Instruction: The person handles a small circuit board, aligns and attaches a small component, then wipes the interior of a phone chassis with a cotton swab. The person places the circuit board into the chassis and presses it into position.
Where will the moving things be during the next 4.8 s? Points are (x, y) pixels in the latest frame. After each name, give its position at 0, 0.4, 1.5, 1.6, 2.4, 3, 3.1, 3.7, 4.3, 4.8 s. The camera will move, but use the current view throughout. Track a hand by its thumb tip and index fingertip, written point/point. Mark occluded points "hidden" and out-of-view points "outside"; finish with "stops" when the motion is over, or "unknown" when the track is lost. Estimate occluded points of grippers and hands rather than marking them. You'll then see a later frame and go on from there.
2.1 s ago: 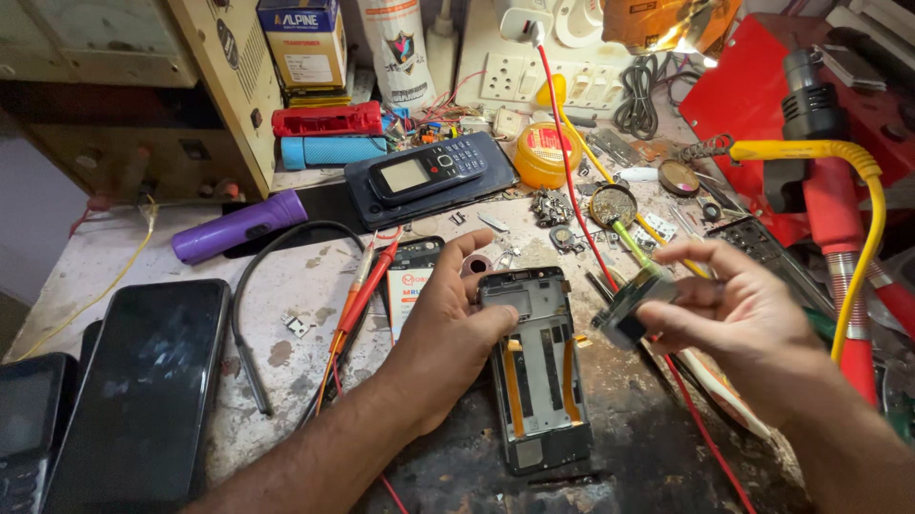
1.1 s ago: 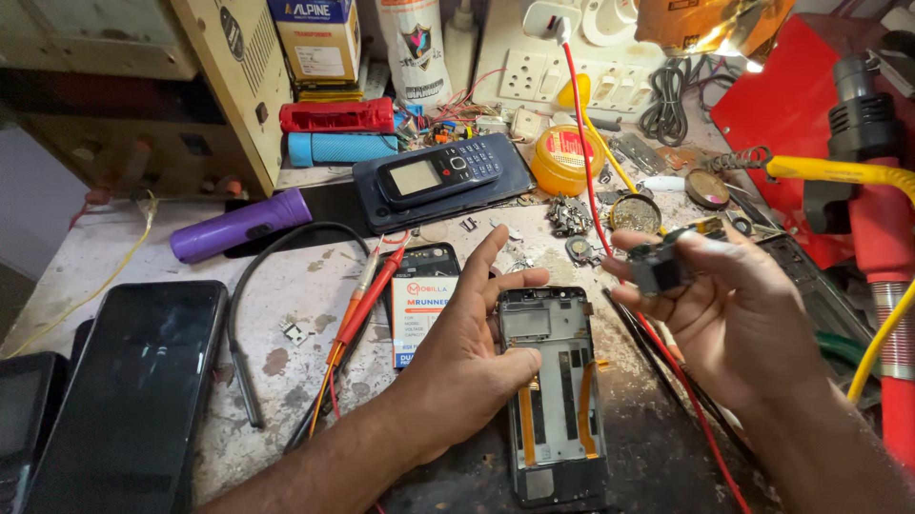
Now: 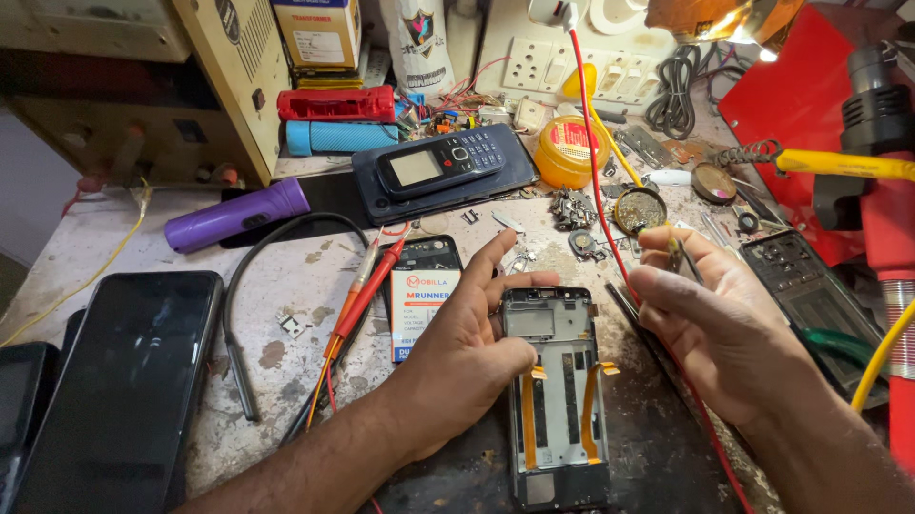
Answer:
small phone circuit board: (678, 257) (607, 297) (560, 326) (565, 324) (556, 334) (557, 331) (556, 331) (558, 337) (553, 324) (549, 326)
open phone chassis with orange flex cables: (556, 395) (559, 396) (559, 411) (558, 410) (560, 416) (558, 413) (556, 414) (560, 419) (557, 404) (555, 407)
left hand: (528, 355)/(514, 237) (499, 315)/(507, 246) (515, 316)/(522, 244) (512, 317)/(521, 245) (527, 316)/(531, 256) (514, 317)/(524, 256) (509, 330)/(522, 257) (539, 349)/(524, 256) (532, 336)/(522, 243) (548, 329)/(540, 264)
right hand: (646, 274)/(642, 245) (633, 295)/(616, 265) (606, 319)/(587, 291) (623, 320)/(605, 286) (588, 335)/(591, 300) (588, 366)/(596, 273) (590, 370)/(598, 277) (592, 375)/(592, 264) (597, 323)/(568, 280) (589, 343)/(568, 295)

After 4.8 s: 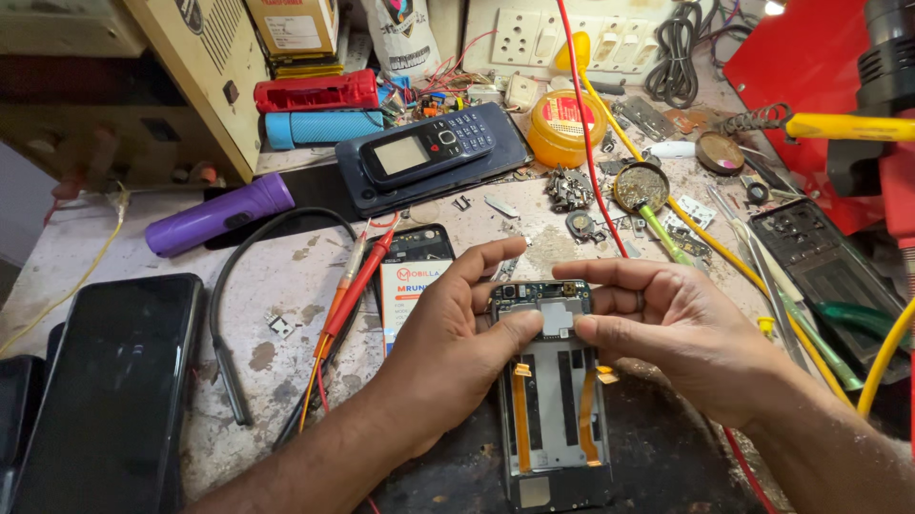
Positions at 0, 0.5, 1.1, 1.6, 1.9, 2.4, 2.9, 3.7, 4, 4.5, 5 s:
left hand: (538, 314)/(530, 245) (525, 313)/(532, 260) (536, 326)/(531, 262) (542, 344)/(550, 283) (538, 339)/(550, 282) (533, 328)/(553, 281) (530, 314)/(531, 253) (506, 293)/(517, 263) (543, 321)/(542, 273) (549, 330)/(549, 286) (547, 332)/(534, 263)
right hand: (583, 326)/(562, 276) (583, 327)/(568, 273) (577, 335)/(566, 276) (585, 333)/(575, 276) (583, 332)/(572, 282) (592, 331)/(579, 288) (588, 329)/(569, 271) (579, 336)/(553, 279) (585, 331)/(565, 280) (588, 295)/(572, 287) (585, 304)/(567, 287)

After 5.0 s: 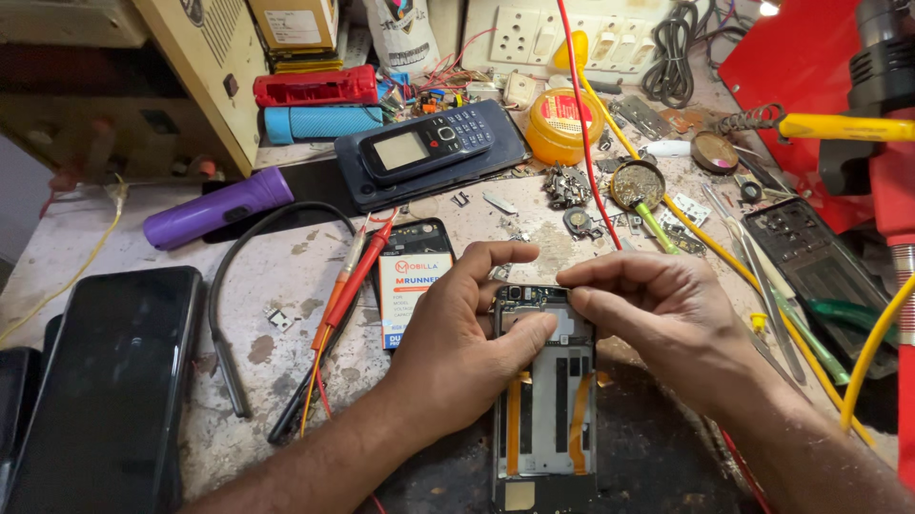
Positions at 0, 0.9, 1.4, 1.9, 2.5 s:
left hand: (546, 327)/(534, 259) (554, 322)/(520, 223) (558, 324)/(524, 222) (555, 326)/(515, 225) (544, 325)/(510, 235)
right hand: (583, 299)/(566, 283) (585, 303)/(577, 274) (590, 297)/(588, 262) (588, 291)/(574, 255) (590, 292)/(578, 242)

